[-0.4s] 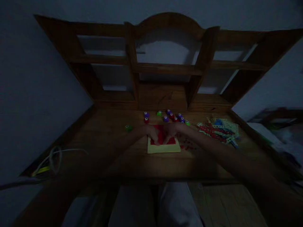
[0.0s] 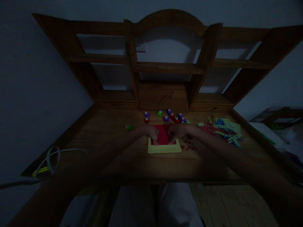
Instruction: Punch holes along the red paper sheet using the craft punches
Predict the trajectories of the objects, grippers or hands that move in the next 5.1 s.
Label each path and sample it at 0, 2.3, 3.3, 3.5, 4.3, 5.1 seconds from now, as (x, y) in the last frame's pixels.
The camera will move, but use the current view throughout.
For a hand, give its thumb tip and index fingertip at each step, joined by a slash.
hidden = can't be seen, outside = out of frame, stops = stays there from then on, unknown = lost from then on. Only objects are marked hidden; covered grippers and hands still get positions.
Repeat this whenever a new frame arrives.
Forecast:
left hand: (156, 147)/(154, 141) (166, 144)/(160, 137) (154, 140)/(155, 137) (154, 140)/(153, 135) stops
right hand: (170, 146)/(174, 140) (170, 148)/(182, 143) (157, 140)/(157, 138) (154, 145)/(155, 141) (152, 145)/(153, 144) (156, 146)/(154, 143)

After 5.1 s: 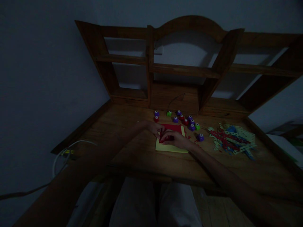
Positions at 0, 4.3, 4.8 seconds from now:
punched red paper strip: hidden (173, 148) (179, 153)
right hand: (164, 144)/(162, 142) (178, 146)/(174, 144) (178, 146)/(175, 143)

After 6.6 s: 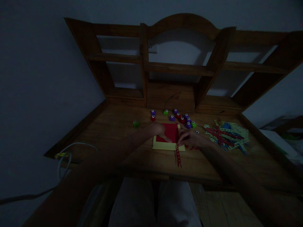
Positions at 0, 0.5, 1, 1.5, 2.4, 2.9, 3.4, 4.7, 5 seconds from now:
red paper sheet: (168, 132) (168, 132) (169, 133) (167, 130) (190, 156) (194, 157) (192, 160) stops
punched red paper strip: (178, 157) (181, 156) (200, 150) hidden hidden hidden hidden hidden hidden
left hand: (171, 144)/(162, 136) (170, 144)/(162, 136) (172, 140)/(164, 133) (164, 139)/(171, 136) (170, 146)/(171, 145) (172, 151)/(174, 153) (174, 154)/(174, 159) (172, 155)/(172, 158) (172, 155)/(171, 160)
right hand: (180, 144)/(178, 144) (181, 145)/(179, 145) (203, 141)/(202, 141) (235, 139)/(235, 137) (204, 162)/(202, 160) (209, 164)/(207, 162) (207, 166)/(204, 164) (207, 166)/(205, 166) (208, 166)/(205, 167)

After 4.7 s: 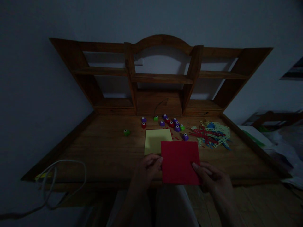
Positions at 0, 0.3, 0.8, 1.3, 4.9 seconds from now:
red paper sheet: (181, 163) (180, 163) (180, 162) (179, 164) (168, 119)
green craft punch: (127, 132) (127, 132) (127, 132) (127, 132) (151, 122)
left hand: (162, 159)/(163, 162) (162, 158)/(162, 164) (160, 160)/(162, 164) (161, 163)/(161, 172) (150, 122)/(151, 121)
right hand: (193, 164)/(194, 165) (194, 164)/(193, 166) (194, 163)/(194, 165) (193, 164)/(193, 166) (173, 125)/(173, 116)

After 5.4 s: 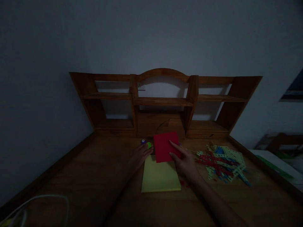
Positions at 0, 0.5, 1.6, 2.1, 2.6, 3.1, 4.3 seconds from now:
red paper sheet: (167, 147) (165, 149) (164, 150) (163, 153) (165, 160) stops
left hand: (146, 146)/(147, 144) (146, 148)/(145, 143) (147, 147)/(148, 143) (153, 147)/(152, 145) (155, 151)/(154, 146) stops
right hand: (173, 153)/(172, 141) (171, 154)/(169, 143) (170, 155)/(168, 144) (169, 158)/(172, 139) (168, 158)/(169, 161) (168, 157)/(168, 160) (167, 160)/(168, 163)

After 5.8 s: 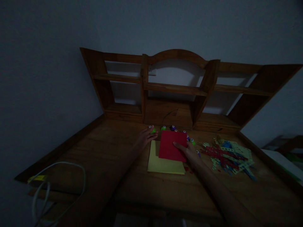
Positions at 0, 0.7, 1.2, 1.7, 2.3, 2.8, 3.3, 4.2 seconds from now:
green craft punch: (153, 131) (145, 130) (140, 127) (142, 134) (141, 134) (140, 134) (140, 134) hidden
red craft punch: hidden hidden (150, 135) (150, 135) (150, 135) (150, 135) (150, 131) (151, 124)
left hand: (152, 128)/(155, 129) (143, 128)/(148, 128) (138, 122)/(143, 129) (147, 132)/(140, 136) (149, 126)/(148, 126) unknown

